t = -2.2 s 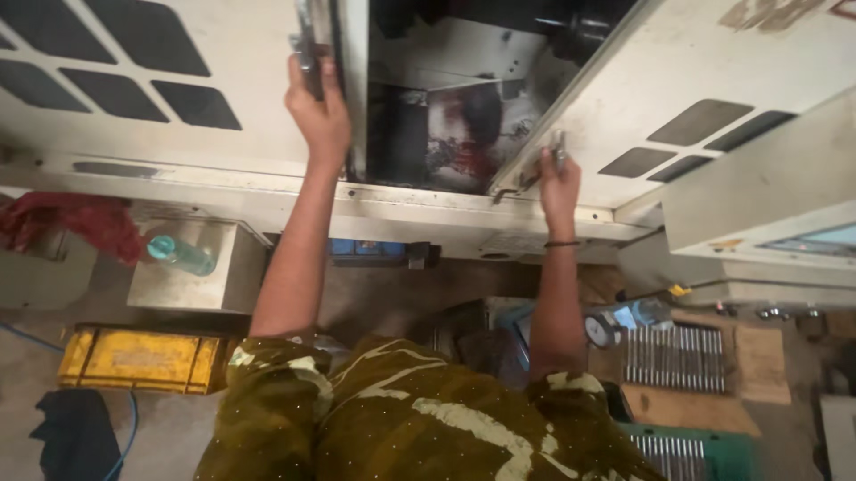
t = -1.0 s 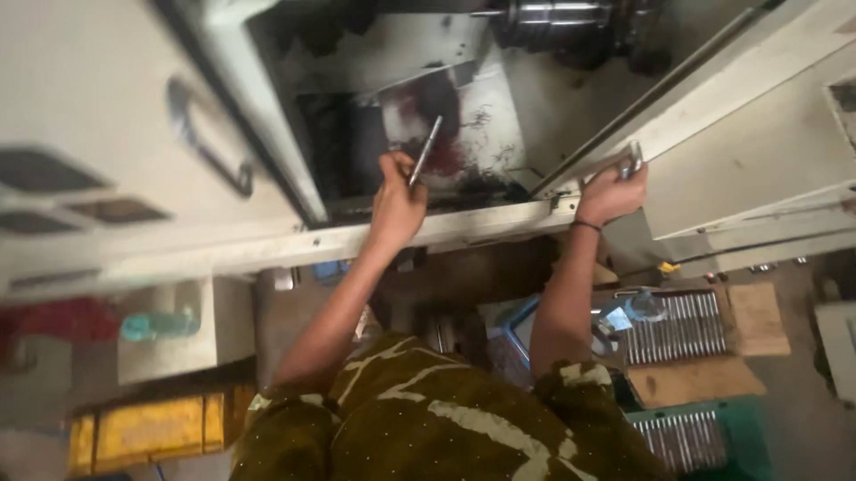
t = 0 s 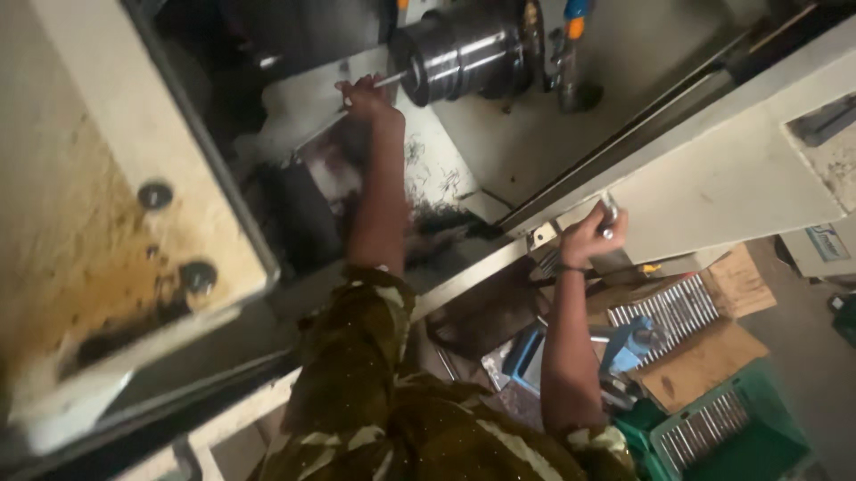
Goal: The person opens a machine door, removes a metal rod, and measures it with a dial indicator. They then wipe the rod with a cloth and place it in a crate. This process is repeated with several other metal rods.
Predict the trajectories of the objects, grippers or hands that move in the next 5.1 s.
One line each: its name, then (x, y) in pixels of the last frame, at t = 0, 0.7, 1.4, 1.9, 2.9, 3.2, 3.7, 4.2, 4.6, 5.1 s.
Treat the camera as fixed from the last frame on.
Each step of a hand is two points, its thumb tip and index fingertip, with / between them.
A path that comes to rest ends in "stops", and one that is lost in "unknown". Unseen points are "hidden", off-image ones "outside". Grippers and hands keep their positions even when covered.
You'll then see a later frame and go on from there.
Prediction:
right sliding machine door: (689, 140) (690, 151) (687, 149) (678, 160) (665, 159) (669, 154) (670, 153) (671, 150) (663, 152) (643, 170)
steel rod: (318, 135) (387, 128) (405, 136) (383, 86) (379, 84) (379, 83) (382, 83) (377, 84) (377, 82) (361, 111)
steel rod: (385, 81) (378, 78) (385, 82) (371, 114) (376, 112) (379, 106) (381, 108) (378, 110) hidden hidden
steel rod: (607, 224) (610, 225) (609, 227) (607, 232) (604, 234) (605, 233) (605, 233) (603, 234) (603, 232) (597, 248)
left hand: (316, 63)/(352, 53) (328, 61)/(359, 60) (375, 32)/(390, 32) (374, 80)/(358, 70) (390, 98)/(358, 50) (390, 109)/(357, 64) (390, 117)/(362, 75) (392, 108)/(356, 62) (391, 112)/(358, 63) (400, 185)/(389, 159)
right hand: (608, 196)/(602, 214) (608, 195)/(599, 212) (607, 195)/(599, 209) (604, 199)/(598, 207) (602, 202)/(594, 214) (603, 198)/(594, 219) (603, 203)/(594, 216) (600, 203)/(594, 209) (602, 200)/(592, 212) (601, 213)/(600, 210)

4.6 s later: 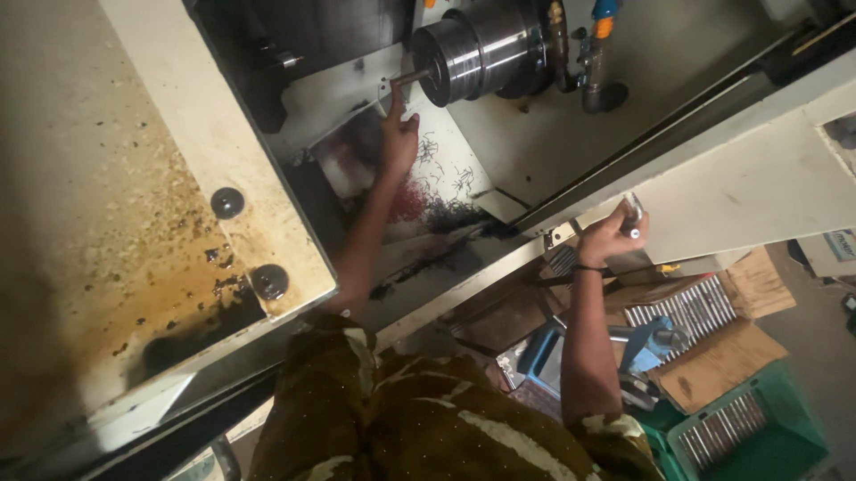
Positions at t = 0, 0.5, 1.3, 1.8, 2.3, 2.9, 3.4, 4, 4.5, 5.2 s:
left sliding machine door: (181, 452) (181, 452) (181, 452) outside (115, 443) (70, 444) stops
right sliding machine door: (695, 147) (678, 143) (597, 147) (516, 216) (492, 254) (431, 322) stops
steel rod: (409, 77) (400, 106) hidden hidden hidden hidden hidden hidden hidden hidden
steel rod: (633, 227) (629, 242) (505, 317) (375, 428) outside outside outside outside outside outside
left hand: (422, 107)/(391, 59) (437, 179)/(425, 154) outside outside outside/(226, 464) outside outside outside outside outside
right hand: (632, 195)/(622, 207) (635, 208)/(633, 204) (494, 305)/(490, 302) (346, 434)/(363, 419) outside/(295, 476) outside outside outside outside outside

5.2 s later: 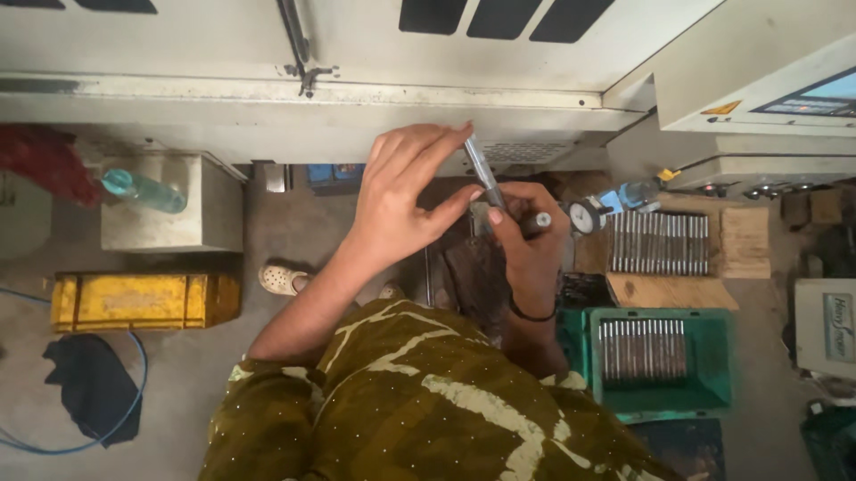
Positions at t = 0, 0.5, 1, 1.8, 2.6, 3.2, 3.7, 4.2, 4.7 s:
steel rod: (486, 176) (506, 195) (509, 204) (517, 218) stops
steel rod: (538, 223) (559, 242) (560, 249) (569, 263) (569, 255) stops
left hand: (474, 191)/(464, 128) (499, 207)/(489, 151) (505, 213)/(495, 163) (514, 231)/(503, 179) (511, 226)/(505, 174) (517, 229)/(511, 178) stops
right hand: (489, 208)/(496, 193) (510, 222)/(516, 209) (513, 231)/(520, 216) (521, 243)/(525, 229) (524, 236)/(526, 226) stops

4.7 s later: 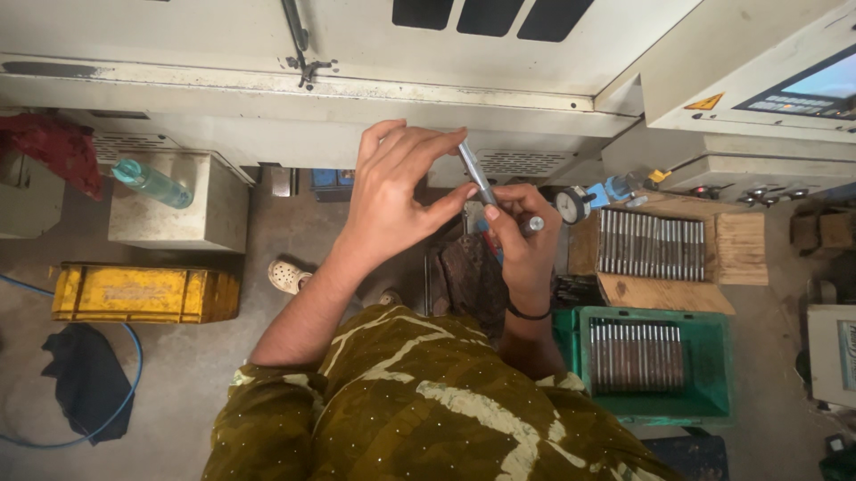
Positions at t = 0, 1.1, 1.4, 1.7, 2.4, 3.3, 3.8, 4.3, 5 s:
steel rod: (477, 180) (474, 184) (473, 184) (473, 184) (467, 182) (458, 185) (472, 183) stops
steel rod: (531, 226) (525, 230) (524, 229) (524, 229) (516, 227) (506, 229) (524, 226) stops
left hand: (470, 188)/(462, 132) (462, 191)/(456, 137) (465, 191)/(454, 136) (465, 190)/(453, 134) (458, 188)/(447, 133) (440, 182)/(440, 140) (450, 198)/(454, 134) (465, 203)/(466, 190) (459, 194)/(461, 189)
right hand: (491, 208)/(491, 198) (486, 210)/(485, 202) (485, 208)/(484, 201) (485, 208)/(482, 200) (477, 207)/(479, 197) (468, 211)/(470, 200) (488, 208)/(479, 199) stops

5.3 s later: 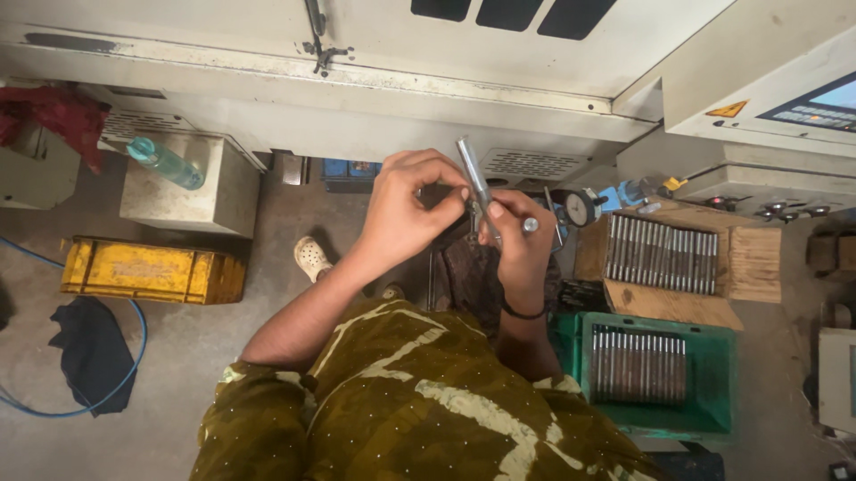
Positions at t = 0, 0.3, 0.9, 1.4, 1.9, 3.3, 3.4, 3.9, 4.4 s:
steel rod: (477, 188) (481, 190) (496, 189) (492, 189) (473, 172) (412, 141) (415, 143) (419, 128) (453, 181)
steel rod: (527, 226) (531, 220) (538, 214) (536, 219) (521, 218) (453, 187) (456, 187) (466, 184) (475, 182)
left hand: (459, 193)/(461, 191) (459, 194)/(461, 189) (456, 188)/(454, 184) (450, 169)/(446, 165) (474, 190)/(484, 182) (451, 162)/(438, 156) (447, 159)/(439, 147) (408, 131)/(416, 119) (449, 181)/(465, 159)
right hand: (494, 206)/(481, 196) (496, 201)/(481, 193) (511, 191)/(485, 198) (499, 201)/(489, 198) (479, 202)/(479, 197) (461, 189)/(443, 187) (464, 187)/(446, 185) (481, 154)/(467, 161) (467, 187)/(467, 165)

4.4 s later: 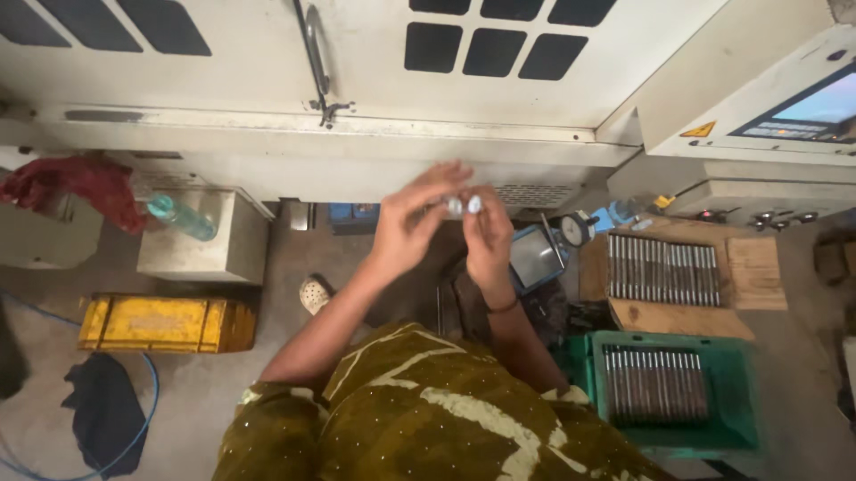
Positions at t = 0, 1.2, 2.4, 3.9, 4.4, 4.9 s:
steel rod: (453, 207) (472, 216) (390, 209) (428, 253) (430, 260) (417, 259)
steel rod: (475, 207) (538, 275) (459, 308) (542, 275) (546, 271) (518, 280)
left hand: (450, 208)/(463, 186) (472, 202)/(480, 193) (393, 185)/(404, 192) (431, 228)/(434, 235) (431, 236)/(436, 242) (431, 228)/(447, 236)
right hand: (467, 212)/(466, 193) (536, 280)/(546, 269) (449, 299)/(463, 296) (534, 264)/(545, 261) (539, 259)/(548, 257) (515, 267)/(532, 267)

